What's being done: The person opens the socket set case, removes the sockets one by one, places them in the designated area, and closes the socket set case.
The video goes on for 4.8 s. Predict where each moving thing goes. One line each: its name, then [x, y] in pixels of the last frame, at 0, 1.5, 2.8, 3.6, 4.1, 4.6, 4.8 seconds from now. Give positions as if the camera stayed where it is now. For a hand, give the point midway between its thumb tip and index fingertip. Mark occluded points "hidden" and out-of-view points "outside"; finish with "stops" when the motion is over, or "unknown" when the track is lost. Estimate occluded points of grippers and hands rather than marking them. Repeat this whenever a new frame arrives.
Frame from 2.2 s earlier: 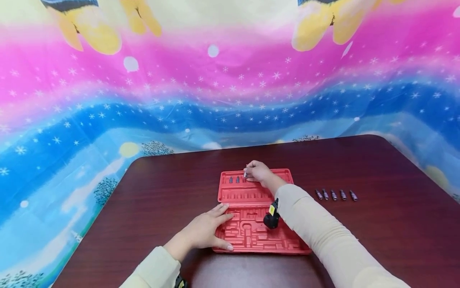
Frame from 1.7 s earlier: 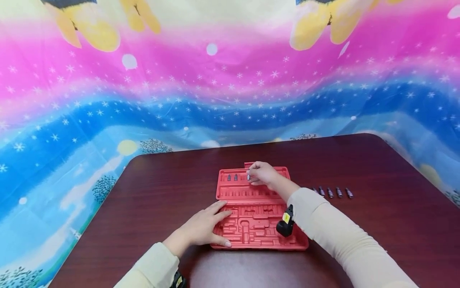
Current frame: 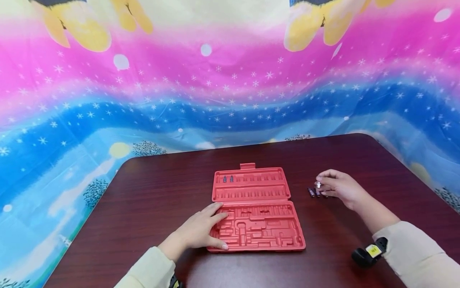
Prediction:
small metal bit socket: [318, 185] [355, 193] [353, 193] stops
right hand: [320, 179] [356, 189] [357, 189] [355, 184] [320, 174] [274, 176] [261, 175]

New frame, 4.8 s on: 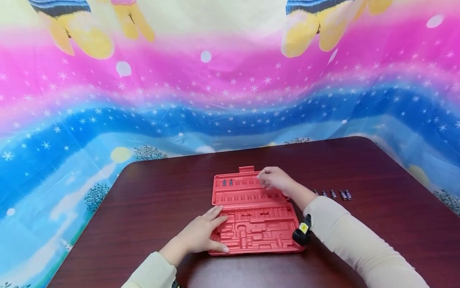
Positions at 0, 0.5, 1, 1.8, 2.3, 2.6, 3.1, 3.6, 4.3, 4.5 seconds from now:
small metal bit socket: [231, 182] [231, 182] [231, 182] [232, 181] [231, 181] [234, 175] [241, 176] [259, 175] [294, 177] [306, 180]
right hand: [260, 178] [239, 175] [232, 176] [233, 177] [233, 175] [236, 170] [243, 170] [261, 170] [297, 173] [309, 175]

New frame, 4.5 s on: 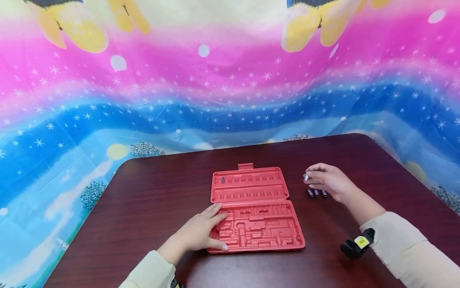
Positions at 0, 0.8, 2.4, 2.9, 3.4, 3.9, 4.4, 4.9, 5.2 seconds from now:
small metal bit socket: [306, 178] [344, 185] [356, 192] [355, 192] hidden hidden hidden [356, 192] [356, 192]
right hand: [309, 172] [350, 180] [354, 192] [356, 190] unknown

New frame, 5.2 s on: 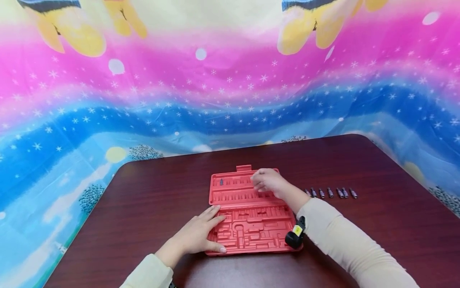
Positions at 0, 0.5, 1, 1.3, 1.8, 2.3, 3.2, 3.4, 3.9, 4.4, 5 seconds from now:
small metal bit socket: [221, 182] [221, 182] [221, 182] [221, 182] [222, 180] [221, 181] [232, 172] [238, 171] [264, 172] [295, 173] [335, 180]
right hand: [254, 180] [235, 176] [223, 175] [221, 176] [222, 174] [221, 179] [233, 167] [239, 167] [265, 166] [297, 167] [338, 175]

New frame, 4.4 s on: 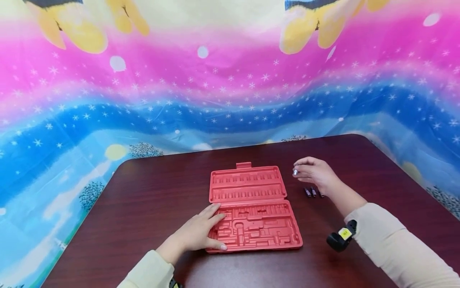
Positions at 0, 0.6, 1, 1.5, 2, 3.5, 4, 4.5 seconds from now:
small metal bit socket: [295, 172] [335, 180] [355, 185] [363, 191] stops
right hand: [297, 166] [338, 174] [358, 179] [364, 186] [362, 189] [362, 187] [330, 168] [287, 169]

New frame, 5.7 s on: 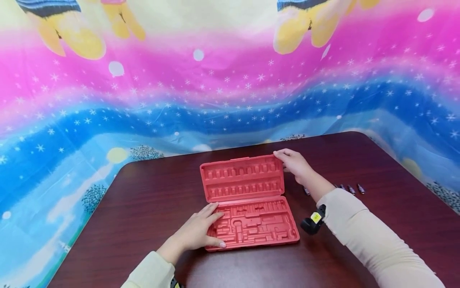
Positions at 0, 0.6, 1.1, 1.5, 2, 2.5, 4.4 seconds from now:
red plastic socket set case: [248, 201] [246, 205] [247, 212] [249, 216] stops
right hand: [277, 154] [279, 166] [283, 182] [286, 199] [286, 210] [285, 220] [285, 221]

